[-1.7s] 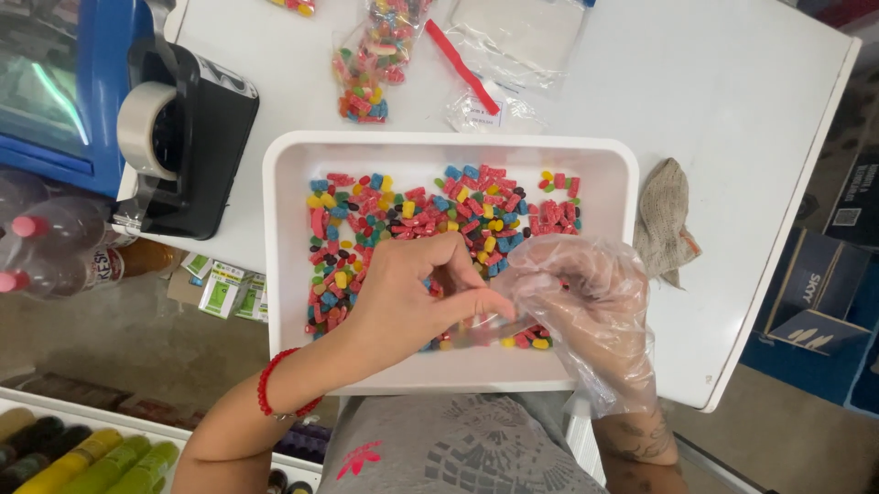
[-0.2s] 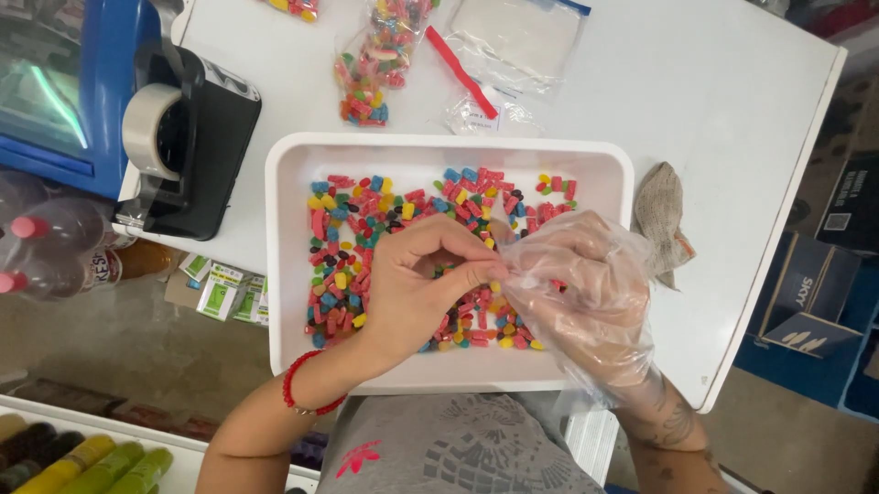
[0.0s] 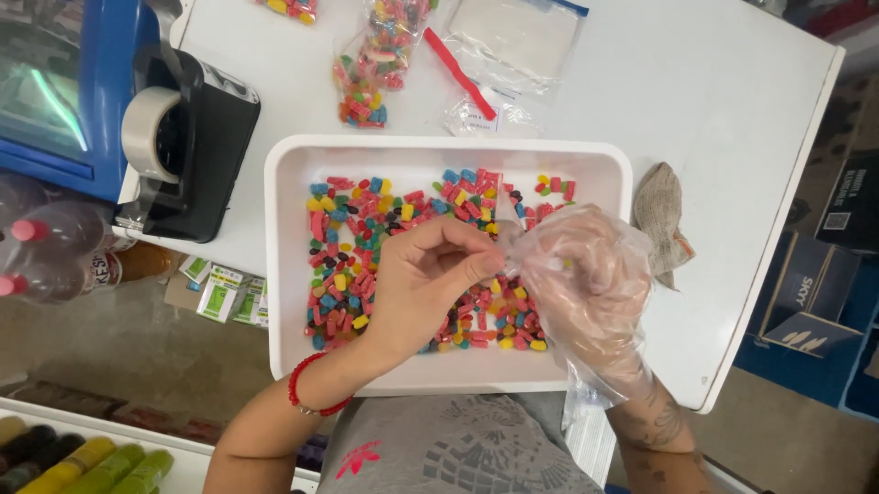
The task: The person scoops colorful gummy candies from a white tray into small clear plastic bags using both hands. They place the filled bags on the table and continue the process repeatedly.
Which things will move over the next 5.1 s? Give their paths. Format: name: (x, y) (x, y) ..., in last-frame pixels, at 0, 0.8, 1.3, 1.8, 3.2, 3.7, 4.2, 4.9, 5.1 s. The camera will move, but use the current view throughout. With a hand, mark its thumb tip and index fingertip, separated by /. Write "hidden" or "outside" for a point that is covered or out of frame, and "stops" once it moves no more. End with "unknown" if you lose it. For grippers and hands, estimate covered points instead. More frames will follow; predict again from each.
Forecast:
small clear plastic bag: (505, 240) (496, 271) (450, 291) (358, 344) (385, 320) (392, 279) (377, 275) (301, 244) (300, 238)
left hand: (502, 260)/(494, 254) (467, 260)/(498, 241) (433, 276)/(465, 263) (359, 331)/(389, 296) (396, 395)/(445, 301) (418, 292)/(430, 239) (393, 264)/(398, 262) (341, 240)/(330, 228) (334, 232)/(323, 225)
right hand: (518, 246)/(543, 264) (511, 252)/(514, 264) (466, 296)/(444, 299) (357, 349)/(297, 358) (396, 333)/(379, 337) (401, 322)/(392, 310) (448, 303)/(447, 286) (438, 277)/(436, 268) (415, 273)/(401, 271)

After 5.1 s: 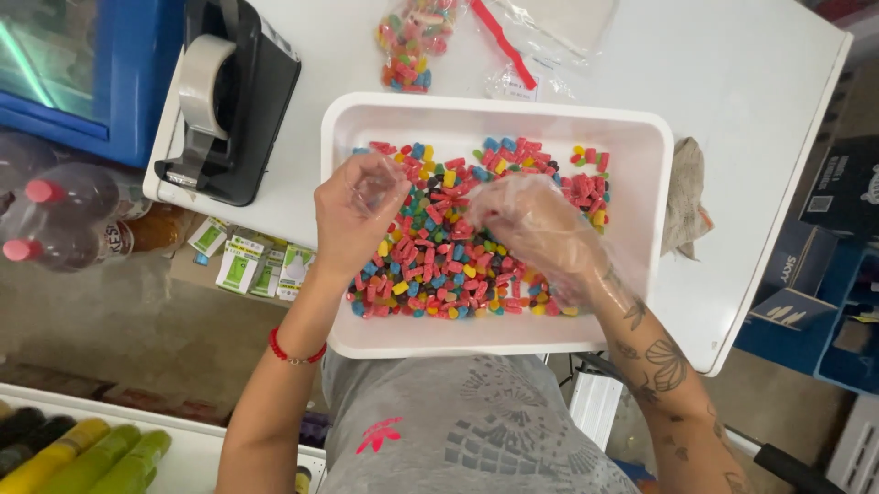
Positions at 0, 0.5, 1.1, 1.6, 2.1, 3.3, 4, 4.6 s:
small clear plastic bag: (375, 188) (380, 177) (414, 199) (418, 195) (383, 178) (374, 163) (371, 161) (402, 184)
handful of red gummy candies: hidden hidden (509, 217) (441, 204) (382, 179) (371, 164) (366, 161) hidden
left hand: (407, 183)/(399, 175) (415, 165)/(401, 157) (435, 192)/(438, 178) (436, 201)/(437, 187) (428, 187)/(424, 170) (409, 170)/(401, 144) (403, 162)/(395, 140) (423, 184)/(428, 165)
right hand: (480, 227)/(466, 226) (419, 262)/(410, 243) (500, 225)/(478, 201) (462, 217)/(419, 185) (476, 173)/(459, 164) (424, 223)/(412, 218) (407, 233)/(397, 223) (526, 179)/(460, 189)

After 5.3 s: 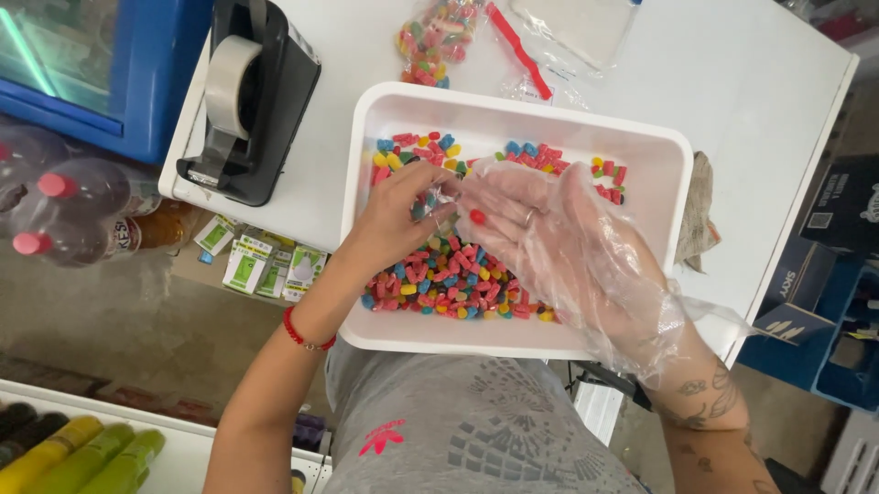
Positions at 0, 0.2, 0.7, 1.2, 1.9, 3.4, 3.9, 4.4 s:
small clear plastic bag: (433, 204) (432, 200) (410, 181) (403, 176) (406, 168) (426, 203) (463, 209) (477, 197)
handful of blue gummy candies: (431, 204) (432, 203) (404, 189) (402, 187) (401, 181) hidden hidden hidden
left hand: (455, 207)/(455, 195) (456, 208)/(454, 196) (422, 191)/(438, 176) (429, 187)/(424, 154) (428, 197)/(423, 134) (458, 227)/(465, 181) (499, 248)/(505, 222) (495, 210)/(507, 198)
right hand: (575, 168)/(478, 173) (578, 167)/(477, 166) (669, 139)/(583, 108) (464, 186)/(467, 170) (455, 148)/(463, 150) (442, 181)/(428, 135) (500, 237)/(521, 224) (547, 233)/(556, 236)

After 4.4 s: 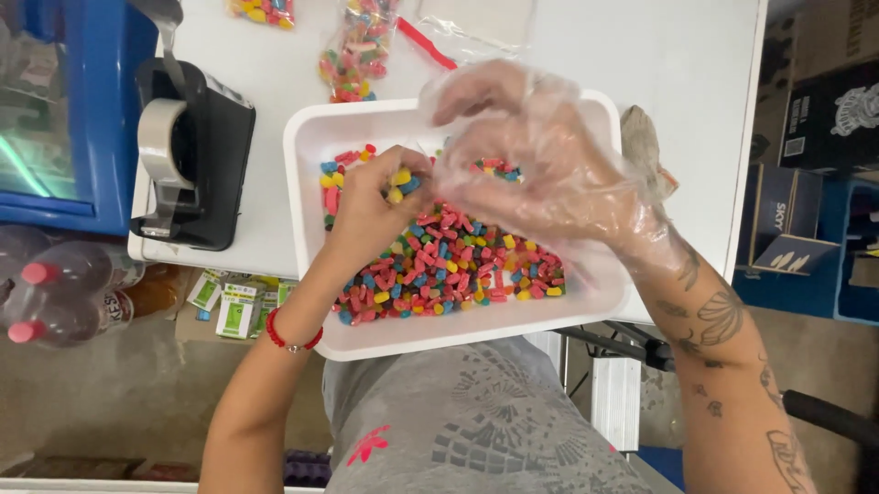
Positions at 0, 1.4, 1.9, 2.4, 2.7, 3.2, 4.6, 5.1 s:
small clear plastic bag: (404, 185) (403, 197) (394, 201) (369, 191) (363, 201) (378, 210) (282, 202) (292, 205)
left hand: (426, 194)/(431, 179) (415, 237)/(446, 182) (397, 248)/(441, 181) (383, 229)/(410, 168) (391, 224)/(393, 173) (398, 243)/(414, 190) (313, 225)/(307, 192) (321, 228)/(323, 182)
right hand: (433, 189)/(443, 190) (546, 244)/(549, 229) (552, 252)/(540, 243) (562, 236)/(540, 229) (526, 228)/(508, 229) (484, 248)/(481, 237) (404, 289)/(362, 295) (320, 273)/(310, 259)

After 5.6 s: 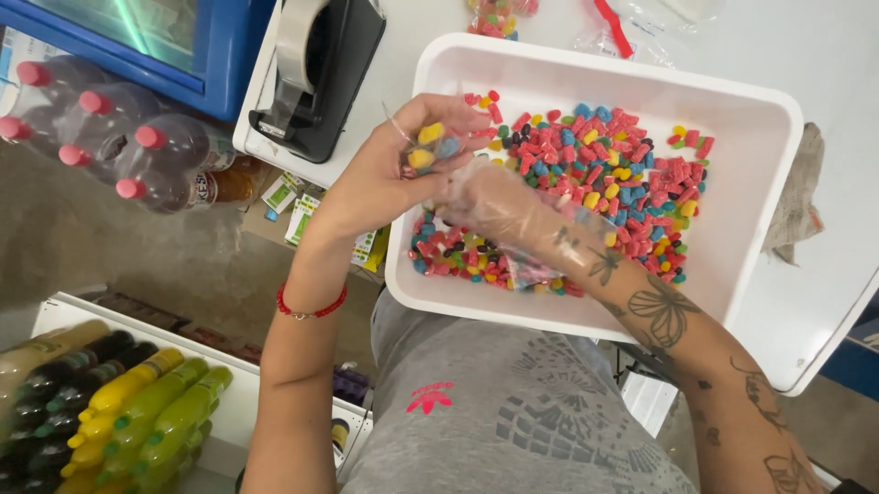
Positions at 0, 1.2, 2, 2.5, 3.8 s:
small clear plastic bag: (430, 144) (408, 142) (468, 144) (446, 157) (511, 152)
left hand: (451, 174)/(483, 119) (426, 167)/(450, 122) (476, 164)/(502, 107) (461, 169)/(480, 115) (523, 171)/(543, 142)
right hand: (470, 182)/(466, 180) (518, 102)/(504, 116) (501, 159)/(511, 147) (491, 152)/(504, 148) (568, 118)/(569, 121)

